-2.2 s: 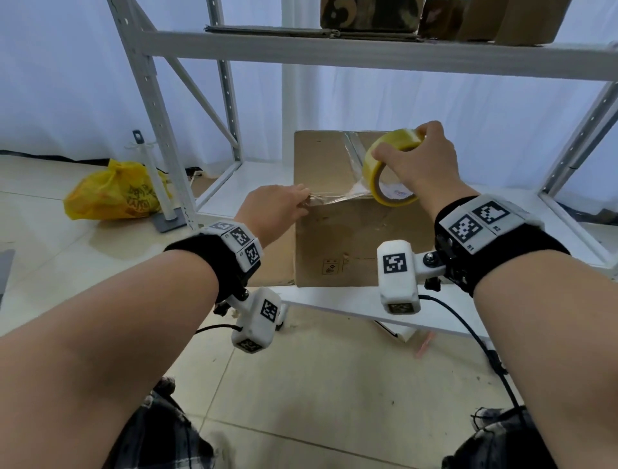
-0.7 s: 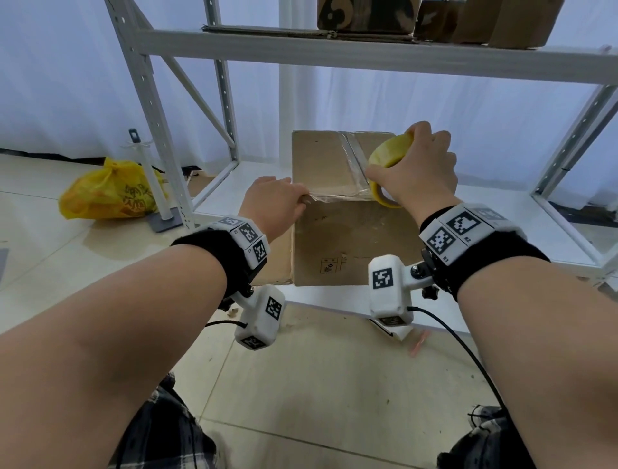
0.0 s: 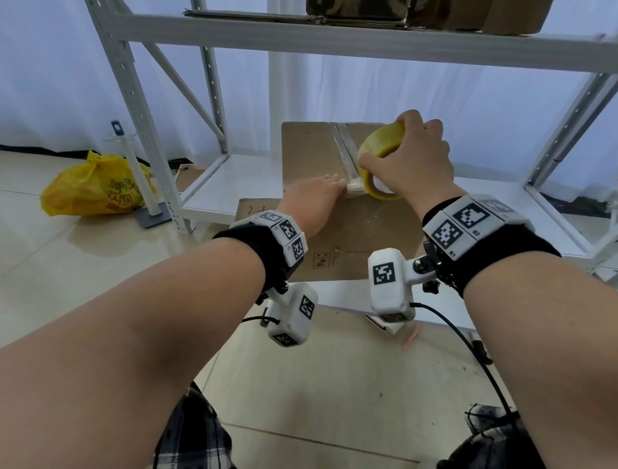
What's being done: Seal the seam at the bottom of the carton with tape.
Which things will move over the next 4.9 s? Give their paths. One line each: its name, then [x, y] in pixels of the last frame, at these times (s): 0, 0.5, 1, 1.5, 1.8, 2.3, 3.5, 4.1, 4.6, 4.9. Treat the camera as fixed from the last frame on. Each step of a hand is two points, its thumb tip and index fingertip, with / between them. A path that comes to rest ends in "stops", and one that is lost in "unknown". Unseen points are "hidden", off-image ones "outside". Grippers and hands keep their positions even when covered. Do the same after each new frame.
yellowish roll of clear packing tape: [385, 161] [378, 153] [398, 162] [400, 162] [396, 155] [418, 158] [418, 160] [408, 164] [400, 162] [434, 166]
left hand: [328, 194]/[347, 175] [320, 201]/[334, 173] [357, 225]/[352, 176] [316, 202]/[309, 188] [312, 207]/[309, 177] [315, 206]/[308, 186] [348, 207]/[346, 177] [344, 197]/[362, 171] [357, 213]/[355, 187] [361, 217]/[358, 185]
right hand: [359, 156]/[396, 124] [352, 136]/[396, 114] [368, 157]/[408, 123] [374, 150]/[426, 129] [370, 145]/[423, 122] [395, 154]/[443, 125] [391, 164]/[440, 127] [388, 143]/[439, 122] [375, 150]/[425, 125] [409, 168]/[457, 130]

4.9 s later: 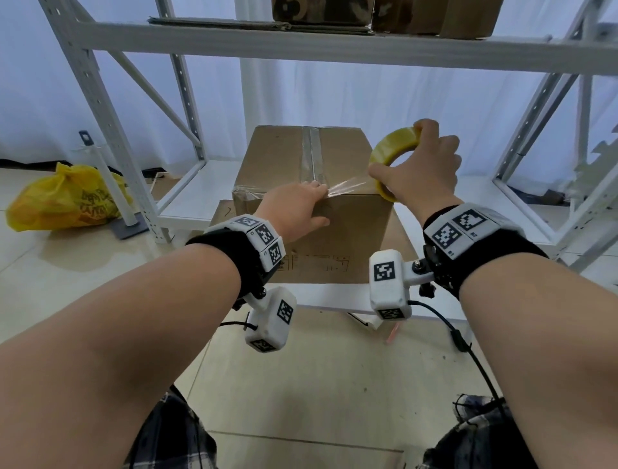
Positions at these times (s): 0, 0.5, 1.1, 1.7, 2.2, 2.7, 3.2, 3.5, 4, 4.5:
yellowish roll of clear packing tape: [397, 164] [391, 165] [399, 163] [389, 144] [412, 167] [415, 168] [412, 132] [436, 163] [433, 182] [440, 189]
left hand: [331, 216]/[328, 186] [357, 229]/[348, 180] [339, 211]/[342, 188] [340, 217]/[340, 173] [349, 219]/[344, 179] [371, 224]/[358, 181] [356, 218]/[347, 179] [359, 216]/[348, 178] [382, 225]/[365, 185] [385, 219]/[381, 175]
right hand: [373, 167]/[416, 130] [364, 174]/[403, 131] [377, 145]/[425, 127] [363, 137]/[415, 115] [386, 166]/[434, 135] [385, 162]/[435, 138] [376, 141]/[431, 101] [405, 165]/[456, 133] [405, 175]/[452, 154] [408, 186]/[452, 163]

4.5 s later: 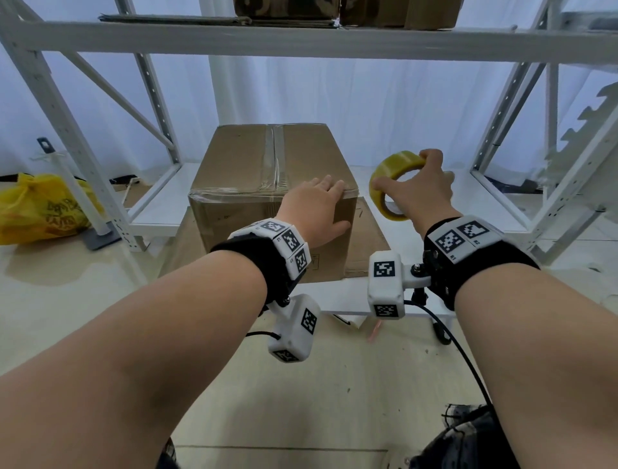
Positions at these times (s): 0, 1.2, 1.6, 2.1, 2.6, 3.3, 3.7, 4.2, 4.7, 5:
yellowish roll of clear packing tape: [399, 185] [400, 201] [388, 220] [416, 176] [385, 226] [370, 227] stops
left hand: [351, 217]/[346, 172] [362, 216]/[355, 174] [361, 212]/[358, 174] [364, 211]/[349, 168] [351, 205]/[352, 167] [340, 215]/[337, 169] [224, 218]/[227, 184] [214, 203]/[220, 190] [219, 218]/[219, 190] [233, 196]/[234, 189]
right hand: [374, 183]/[418, 157] [380, 191]/[418, 176] [373, 199]/[402, 199] [394, 176]/[435, 149] [378, 198]/[400, 201] [369, 164]/[362, 146] [284, 190]/[296, 205] [216, 196]/[230, 198] [222, 201]/[233, 192] [238, 207]/[240, 187]

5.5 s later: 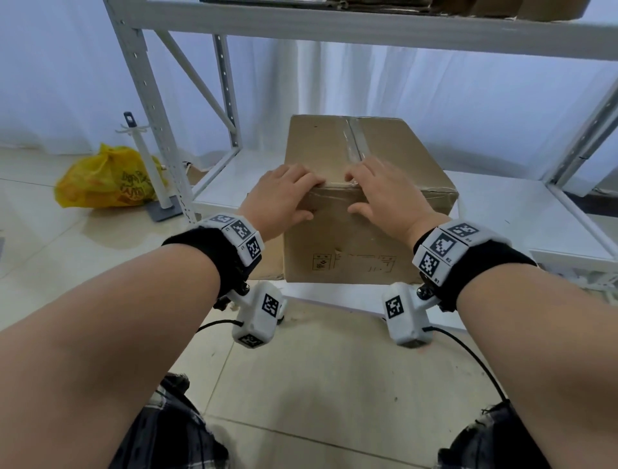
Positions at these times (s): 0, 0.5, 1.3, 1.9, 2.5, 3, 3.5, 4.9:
left hand: [313, 213]/[321, 179] [322, 204]/[324, 180] [328, 210]/[328, 192] [326, 199]/[324, 202] [330, 211]/[324, 206] [324, 189]/[316, 180] [351, 187]/[355, 173] [380, 183]/[380, 174]
right hand: [347, 208]/[347, 180] [391, 202]/[379, 191] [379, 203]/[379, 205] [378, 203]/[377, 202] [346, 191]/[344, 189] [329, 200]/[348, 181] [358, 208]/[364, 181] [379, 189]/[382, 177]

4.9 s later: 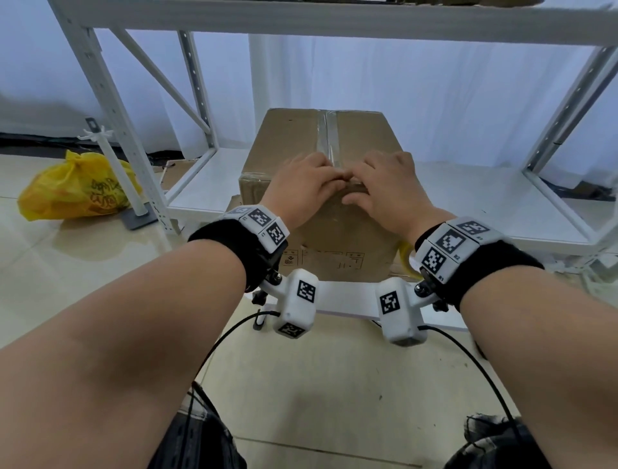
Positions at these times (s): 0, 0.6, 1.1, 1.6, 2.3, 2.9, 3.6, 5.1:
brown cardboard carton: [326, 191] [326, 191] [326, 191] [326, 191] [326, 191] [326, 191] [326, 191] [312, 184]
yellowish roll of clear packing tape: [408, 259] [408, 259] [408, 259] [408, 259] [452, 254] [435, 252] [419, 249] [359, 258]
flat cardboard sheet: [235, 203] [235, 203] [235, 203] [235, 203] [235, 203] [235, 203] [235, 203] [418, 251]
left hand: [344, 182]/[345, 172] [360, 195]/[344, 179] [393, 185]/[394, 173] [409, 186]/[416, 172] [418, 191]/[427, 187] [416, 191]/[421, 189] [408, 196]/[418, 197] [360, 188]/[364, 169]
right hand: [343, 188]/[347, 175] [375, 186]/[377, 176] [442, 167]/[427, 162] [410, 226]/[431, 205] [411, 237]/[413, 220] [411, 227]/[409, 207] [402, 241]/[409, 218] [374, 176]/[382, 185]

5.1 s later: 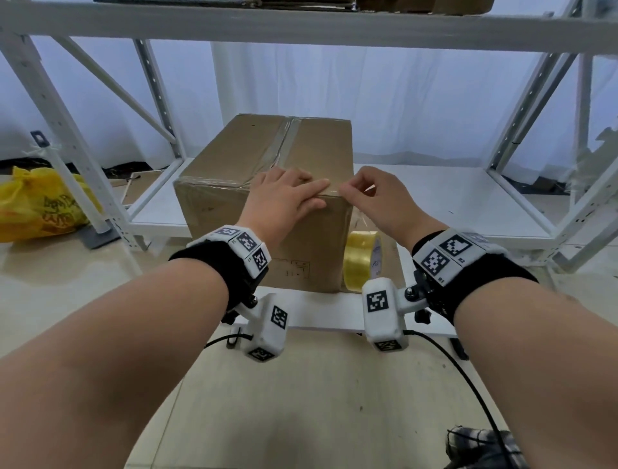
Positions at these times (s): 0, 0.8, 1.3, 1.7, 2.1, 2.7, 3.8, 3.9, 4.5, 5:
brown cardboard carton: [272, 196] [276, 199] [297, 193] [296, 187] [296, 187] [296, 187] [332, 188] [353, 192] [360, 205] [363, 203]
yellowish roll of clear packing tape: [362, 260] [362, 260] [362, 260] [362, 260] [362, 260] [362, 260] [362, 260] [362, 260] [303, 269] [308, 276]
black-handled scissors: hidden hidden hidden hidden [497, 316] [474, 292] [348, 164] [344, 161] [327, 184] [326, 195]
flat cardboard sheet: [386, 259] [373, 265] [351, 271] [381, 286] [381, 286] [381, 286] [350, 283] [342, 293] [324, 310] [328, 319]
left hand: [322, 199]/[326, 179] [301, 176]/[303, 192] [301, 164]/[293, 174] [394, 199]/[388, 200] [442, 257]/[439, 257] [435, 250]/[434, 253] [300, 176]/[300, 176] [297, 175]/[301, 174] [312, 242]/[278, 226] [285, 260]/[290, 253]
right hand: [335, 186]/[344, 195] [373, 194]/[346, 168] [329, 201]/[317, 179] [432, 237]/[427, 218] [491, 298]/[501, 309] [463, 295]/[486, 293] [342, 180]/[348, 171] [340, 175]/[341, 167] [309, 194]/[319, 180] [311, 209]/[322, 177]

